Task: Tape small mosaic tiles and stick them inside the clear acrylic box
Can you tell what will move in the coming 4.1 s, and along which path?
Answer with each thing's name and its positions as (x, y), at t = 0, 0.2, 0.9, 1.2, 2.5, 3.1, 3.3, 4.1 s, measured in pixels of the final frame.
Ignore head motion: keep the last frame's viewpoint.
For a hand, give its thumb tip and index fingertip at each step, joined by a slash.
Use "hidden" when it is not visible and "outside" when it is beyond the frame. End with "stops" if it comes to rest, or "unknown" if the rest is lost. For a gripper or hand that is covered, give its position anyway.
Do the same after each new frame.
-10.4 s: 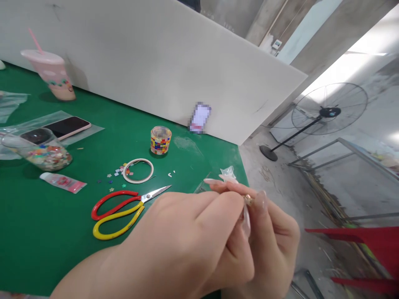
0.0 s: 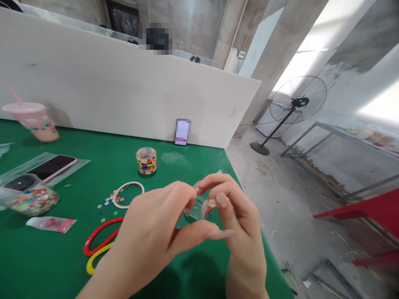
small gold mosaic tile: (212, 203) hidden hidden hidden hidden hidden (204, 219) hidden
left hand: (219, 220)/(187, 217) (224, 210)/(199, 221) (220, 215)/(195, 240) (186, 209)/(180, 241) (188, 216)/(210, 210) unknown
right hand: (213, 192)/(205, 213) (210, 197)/(202, 215) (230, 207)/(216, 212) (213, 201)/(204, 195) (220, 194)/(268, 171) (222, 196)/(236, 165) unknown

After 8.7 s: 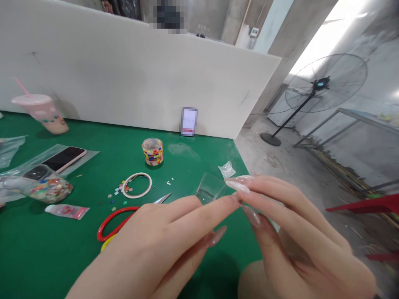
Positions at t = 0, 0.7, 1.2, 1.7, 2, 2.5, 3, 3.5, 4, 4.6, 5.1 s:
left hand: (196, 224)/(242, 200) (172, 212)/(197, 211) (180, 216)/(196, 217) (174, 219)/(199, 205) (174, 217)/(194, 208) (164, 219)/(197, 199) (169, 216)/(191, 208) (174, 209)/(194, 189) (176, 209)/(192, 185) (182, 209)/(194, 190) (198, 198)/(184, 228)
right hand: (251, 212)/(237, 201) (218, 208)/(201, 196) (214, 201)/(200, 196) (215, 207)/(200, 202) (219, 206)/(203, 209) (215, 213)/(198, 207) (204, 211)/(194, 195) (207, 200)/(190, 189) (213, 205)/(199, 200) (208, 204)/(194, 197) (223, 211)/(208, 202)

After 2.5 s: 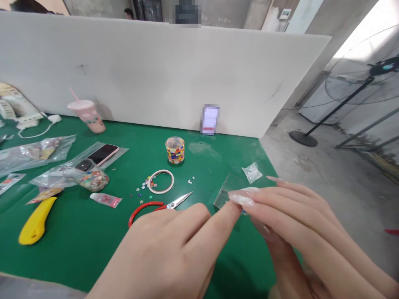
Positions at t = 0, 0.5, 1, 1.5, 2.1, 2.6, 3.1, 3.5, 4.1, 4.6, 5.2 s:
left hand: (202, 223)/(237, 205) (203, 219)/(226, 213) (206, 211)/(226, 191) (209, 212)/(224, 187) (218, 213)/(227, 193) (240, 205)/(221, 235) (263, 180)/(235, 270) (252, 171)/(225, 262) (252, 168)/(230, 255) (275, 179)/(257, 235) (259, 177)/(240, 213)
right hand: (260, 224)/(239, 214) (244, 219)/(231, 200) (245, 206)/(225, 193) (254, 213)/(237, 206) (249, 212)/(234, 202) (275, 225)/(254, 211) (288, 240)/(264, 224) (291, 238)/(265, 228) (291, 210)/(264, 210) (273, 212)/(259, 205) (269, 202)/(254, 191)

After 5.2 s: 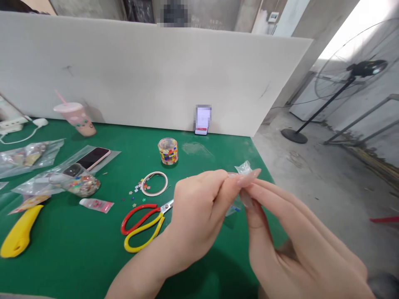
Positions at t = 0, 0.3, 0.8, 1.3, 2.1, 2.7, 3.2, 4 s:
left hand: (241, 174)/(225, 209) (245, 165)/(228, 208) (242, 166)/(232, 209) (246, 167)/(229, 205) (255, 162)/(225, 211) (252, 160)/(227, 217) (259, 167)/(230, 216) (252, 167)/(216, 230)
right hand: (249, 198)/(234, 188) (247, 193)/(234, 184) (247, 195)/(232, 188) (251, 191)/(239, 187) (247, 193)/(239, 189) (246, 197)/(239, 186) (246, 195)/(239, 190) (257, 196)/(252, 194)

